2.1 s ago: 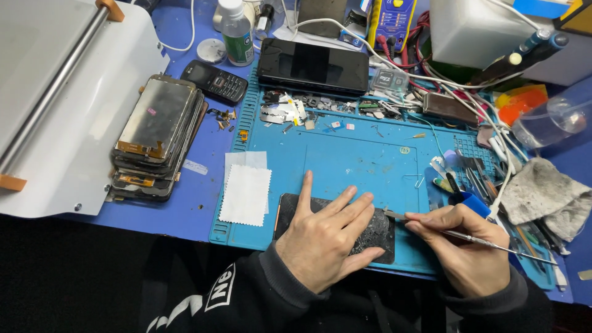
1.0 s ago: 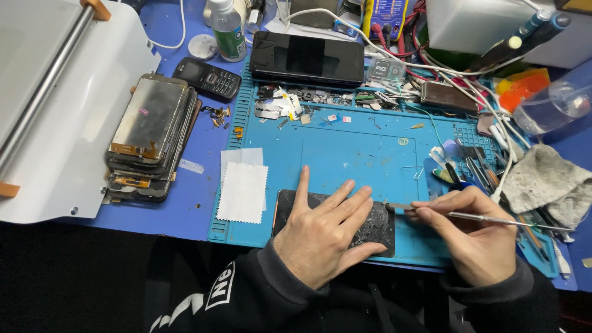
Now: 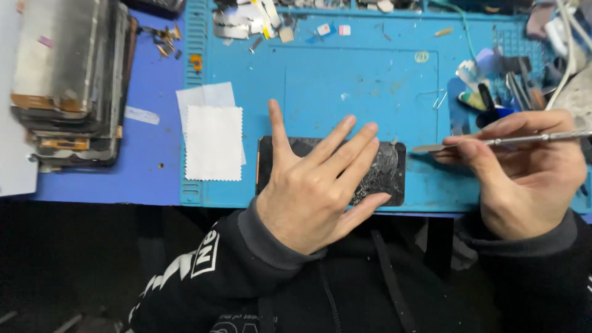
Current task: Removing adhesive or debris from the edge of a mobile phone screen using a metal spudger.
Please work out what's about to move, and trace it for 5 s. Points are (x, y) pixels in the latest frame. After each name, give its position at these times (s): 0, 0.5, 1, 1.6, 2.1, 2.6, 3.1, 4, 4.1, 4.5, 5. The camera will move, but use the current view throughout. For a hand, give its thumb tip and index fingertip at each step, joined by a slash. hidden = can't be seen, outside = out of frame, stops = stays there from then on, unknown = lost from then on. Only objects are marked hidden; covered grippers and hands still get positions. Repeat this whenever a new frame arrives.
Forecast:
metal spudger: (513, 141) (502, 152) (516, 157) (510, 178) (498, 177) (501, 178) (503, 175) (511, 169) (508, 167) (506, 165) (503, 167)
right hand: (469, 137)/(499, 128) (463, 146)/(487, 143) (469, 146)/(502, 144) (465, 159)/(497, 159) (451, 159)/(481, 168) (445, 168)/(464, 175) (450, 165)/(471, 173) (452, 158)/(472, 164) stops

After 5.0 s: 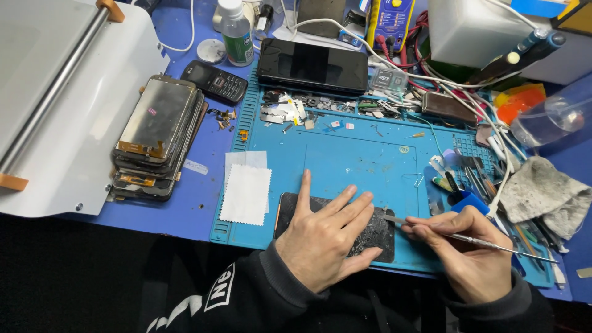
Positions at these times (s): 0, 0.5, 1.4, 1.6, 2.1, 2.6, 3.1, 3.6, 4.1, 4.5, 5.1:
metal spudger: (467, 239) (475, 240) (474, 244) (468, 243) (473, 245) (464, 244) (462, 248) (459, 252) (459, 253) (460, 254) (469, 247)
left hand: (377, 257)/(366, 207) (377, 257)/(367, 206) (376, 259)/(366, 208) (377, 259)/(366, 209) (377, 259)/(367, 212) (376, 263)/(365, 215) (381, 268)/(369, 218) (379, 269)/(368, 220) (380, 271)/(367, 221) (380, 271)/(368, 220) (377, 263)/(368, 215)
right hand: (426, 230)/(443, 235) (430, 232)/(446, 237) (431, 233)/(447, 237) (426, 233)/(442, 238) (428, 234)/(445, 238) (429, 233)/(451, 241) (427, 233)/(449, 239) (426, 238)/(446, 244) stops

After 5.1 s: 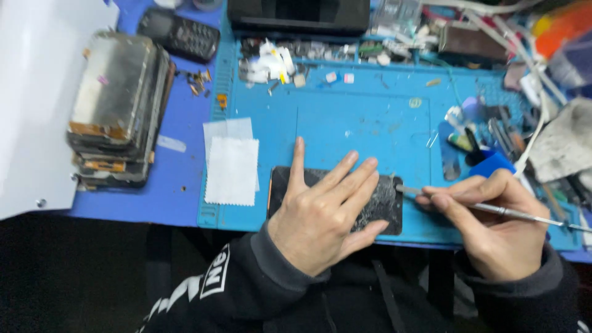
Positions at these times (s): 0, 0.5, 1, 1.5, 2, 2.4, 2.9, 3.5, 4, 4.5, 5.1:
right hand: (442, 196)/(465, 206) (436, 200)/(453, 205) (435, 196)/(453, 201) (434, 196)/(453, 202) (434, 192)/(454, 200) (437, 192)/(455, 199) (436, 192)/(458, 202) (432, 193)/(450, 202) (432, 193)/(452, 202) (434, 192)/(450, 201) (437, 191)/(457, 199)

